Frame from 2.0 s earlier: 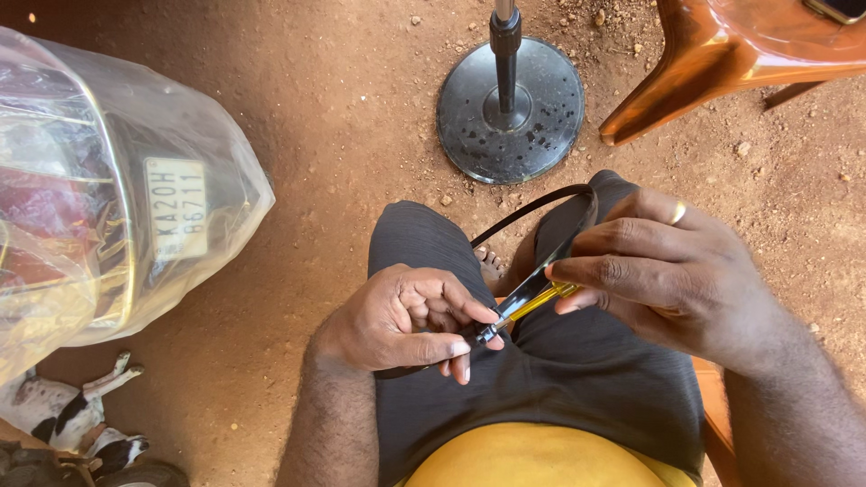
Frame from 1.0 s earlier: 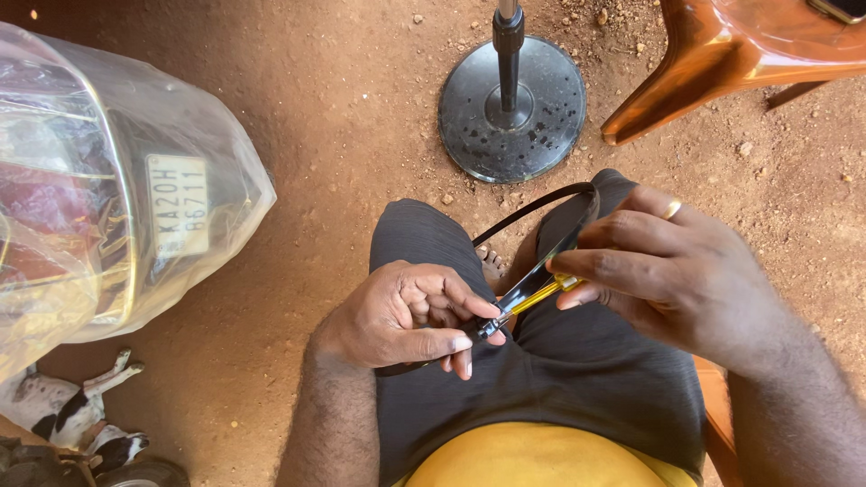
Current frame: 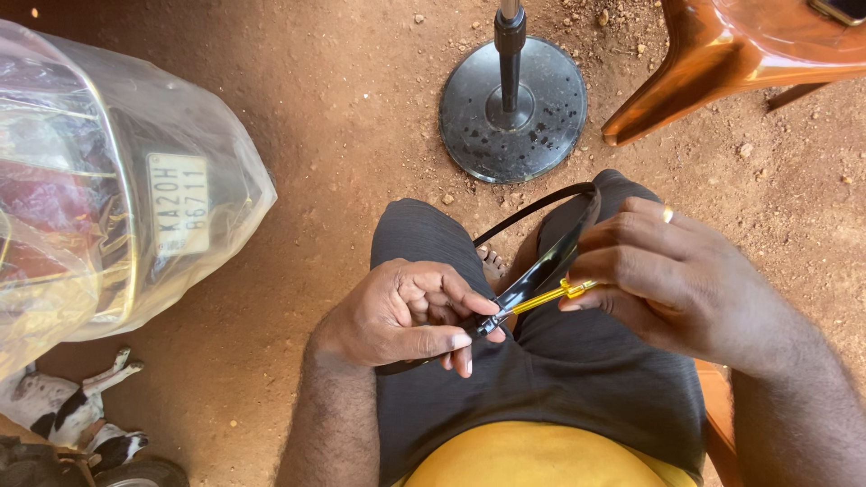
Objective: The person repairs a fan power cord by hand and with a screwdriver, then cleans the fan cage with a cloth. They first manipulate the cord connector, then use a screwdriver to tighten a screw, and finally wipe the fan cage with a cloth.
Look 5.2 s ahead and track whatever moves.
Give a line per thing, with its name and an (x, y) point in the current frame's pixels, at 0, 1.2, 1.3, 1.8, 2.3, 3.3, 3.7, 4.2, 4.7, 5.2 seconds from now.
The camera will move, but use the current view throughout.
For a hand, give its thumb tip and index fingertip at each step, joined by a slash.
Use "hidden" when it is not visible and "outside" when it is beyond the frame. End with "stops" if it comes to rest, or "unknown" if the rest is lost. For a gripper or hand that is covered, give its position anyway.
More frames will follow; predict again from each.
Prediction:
left hand: (458, 337)/(482, 313) (461, 337)/(484, 314) (458, 336)/(481, 313) (457, 335)/(481, 309) (457, 332)/(480, 310) (455, 325)/(486, 302) (454, 315)/(482, 301) stops
right hand: (578, 316)/(571, 267) (568, 305)/(561, 261) (563, 317)/(562, 260) (570, 315)/(564, 272) (578, 310)/(560, 263) (593, 304)/(590, 272) (585, 303)/(596, 260) (591, 304)/(594, 262) stops

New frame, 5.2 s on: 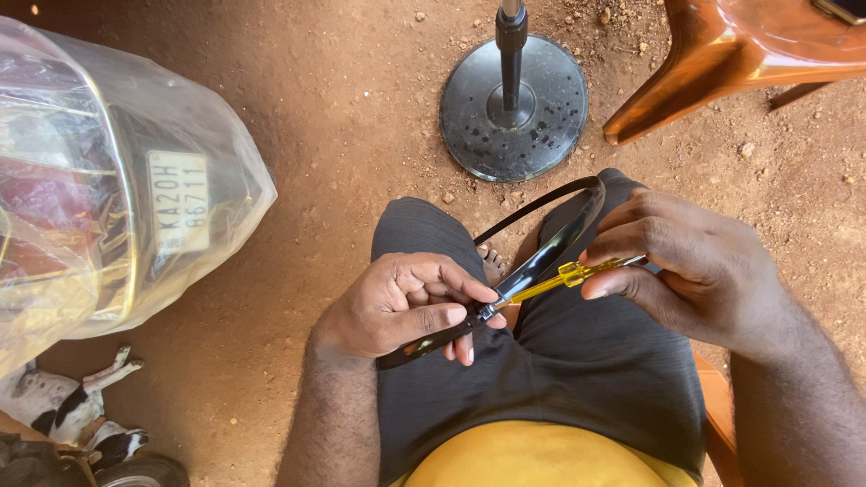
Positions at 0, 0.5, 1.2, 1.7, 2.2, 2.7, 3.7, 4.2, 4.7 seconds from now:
yellow screwdriver: (571, 275) (566, 273) (563, 273) (570, 277) (566, 278) (567, 276) (578, 252) (567, 242) (577, 253)
right hand: (593, 299)/(594, 258) (586, 293)/(585, 256) (578, 287)/(575, 246) (592, 298)/(596, 253) (585, 303)/(588, 257) (576, 301)/(571, 258) (605, 254)/(592, 235) (577, 228)/(588, 189) (592, 246)/(598, 221)

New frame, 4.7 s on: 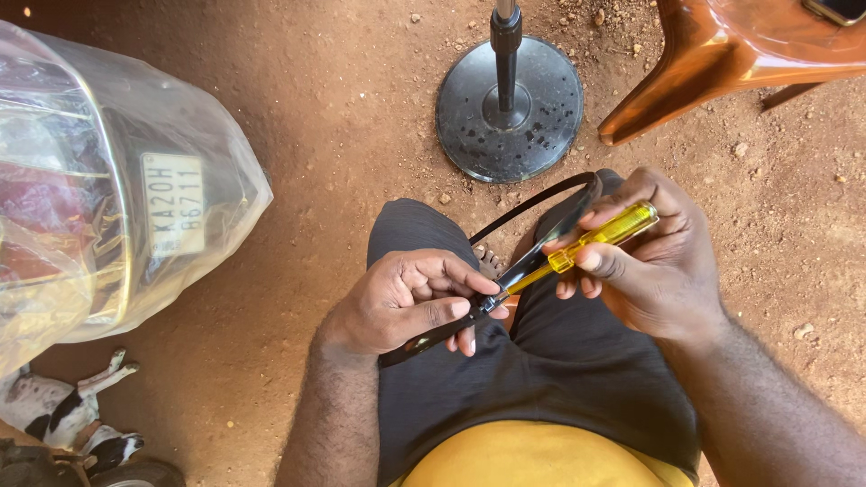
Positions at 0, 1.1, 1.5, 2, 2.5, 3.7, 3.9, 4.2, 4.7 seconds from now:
yellow screwdriver: (574, 253) (529, 252) (571, 289) (667, 330) hidden outside outside outside outside
black fan guard clamp ring: (521, 268) (426, 244) (465, 187) (514, 170) (603, 151) outside outside outside outside
left hand: (460, 306)/(485, 290) (456, 319)/(459, 296) (457, 327)/(465, 307) (510, 316)/(525, 304) (564, 317)/(580, 311) (836, 101)/(855, 45) (735, 175)/(741, 132) (609, 219)/(609, 189) (537, 262)/(533, 229)
right hand: (589, 246)/(594, 221) (543, 268)/(513, 241) (578, 283)/(549, 264) (656, 309)/(648, 289) (713, 317)/(712, 293) outside outside outside outside

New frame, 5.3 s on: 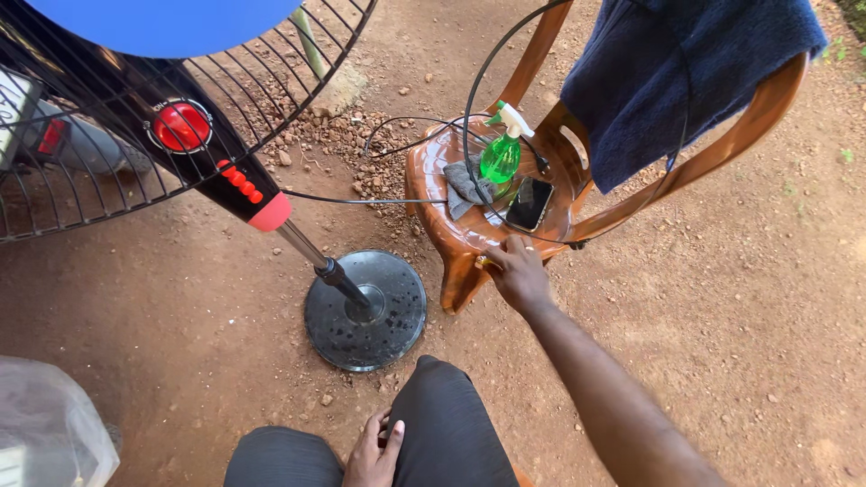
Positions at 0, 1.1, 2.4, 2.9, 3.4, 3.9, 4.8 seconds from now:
yellow screwdriver: (482, 261) (492, 211) stops
gray cleaning cloth: (465, 187) (459, 139) outside (313, 465) (287, 485) (296, 479) (263, 467)
left hand: (399, 423)/(386, 409) (398, 418)/(393, 413) (427, 404)/(403, 399) outside outside outside outside
right hand: (484, 266)/(486, 253) (451, 188)/(458, 174) (486, 395)/(475, 312) (424, 322)/(415, 281) (422, 310)/(416, 273) (424, 300)/(417, 267) (457, 293)/(431, 257)

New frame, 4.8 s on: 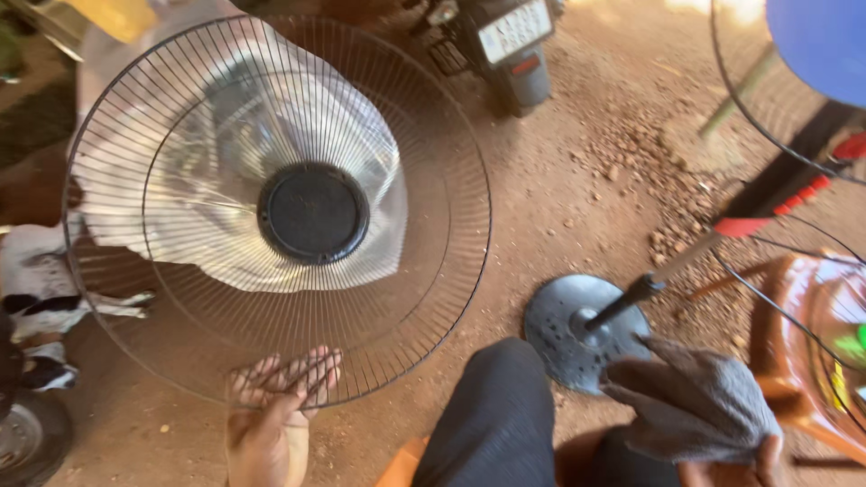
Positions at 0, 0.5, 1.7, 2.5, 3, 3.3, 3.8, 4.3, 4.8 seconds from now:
gray cleaning cloth: (693, 402) (593, 392) (480, 377) (525, 355) (472, 378) (565, 323) (627, 392) (606, 409) (613, 411)
round wire front fan grille: (295, 212) (475, 282) (484, 289) (493, 279) (472, 273) (489, 275) (571, 316) (591, 336) (610, 334)
left hand: (294, 392)/(271, 365) (400, 421)/(389, 380) (431, 437)/(414, 375) (431, 432)/(412, 371) (429, 427)/(404, 367) (434, 429)/(413, 366) (478, 449)/(469, 386) (486, 448)/(481, 393) (489, 446)/(489, 389)
right hand: (776, 420)/(731, 365) (547, 438)/(550, 403) (508, 410)/(496, 389) (545, 370)/(535, 343) (494, 384)/(472, 369) (585, 333)/(580, 310) (646, 408)/(650, 381) (607, 414)/(627, 380) (638, 389)/(643, 376)

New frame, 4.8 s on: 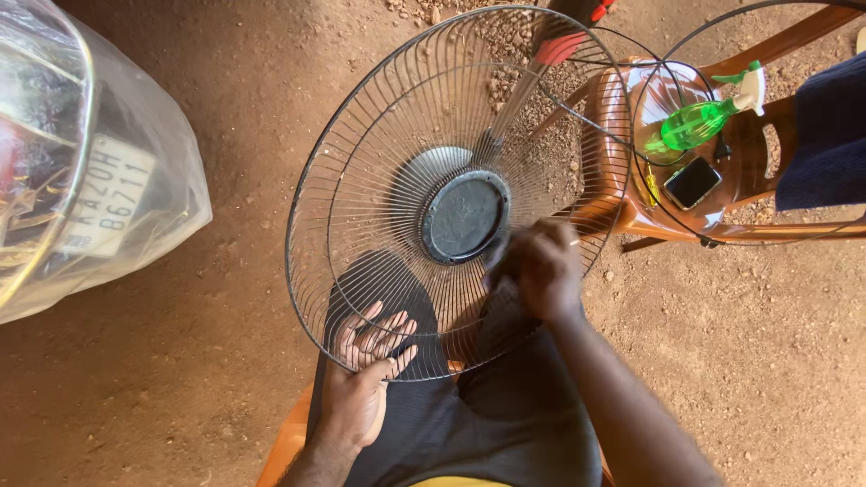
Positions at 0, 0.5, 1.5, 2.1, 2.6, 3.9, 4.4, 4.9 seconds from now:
gray cleaning cloth: (503, 277) (436, 302) (413, 263) (452, 314) (421, 303) (523, 304) (471, 263) (485, 214)
round wire front fan grille: (463, 208) (488, 188) (496, 181) (491, 186) (502, 179) (495, 179) (497, 180) (507, 176)
left hand: (391, 363)/(378, 307) (389, 315)/(385, 266) (397, 303)/(392, 264) (394, 305)/(390, 259) (395, 290)/(393, 264) (394, 302)/(393, 257) stops
right hand: (520, 247)/(522, 232) (468, 309)/(450, 304) (416, 290)/(412, 260) (463, 308)/(453, 296) (412, 320)/(403, 300) (534, 278)/(535, 263) (485, 289)/(474, 257) (467, 257)/(493, 226)

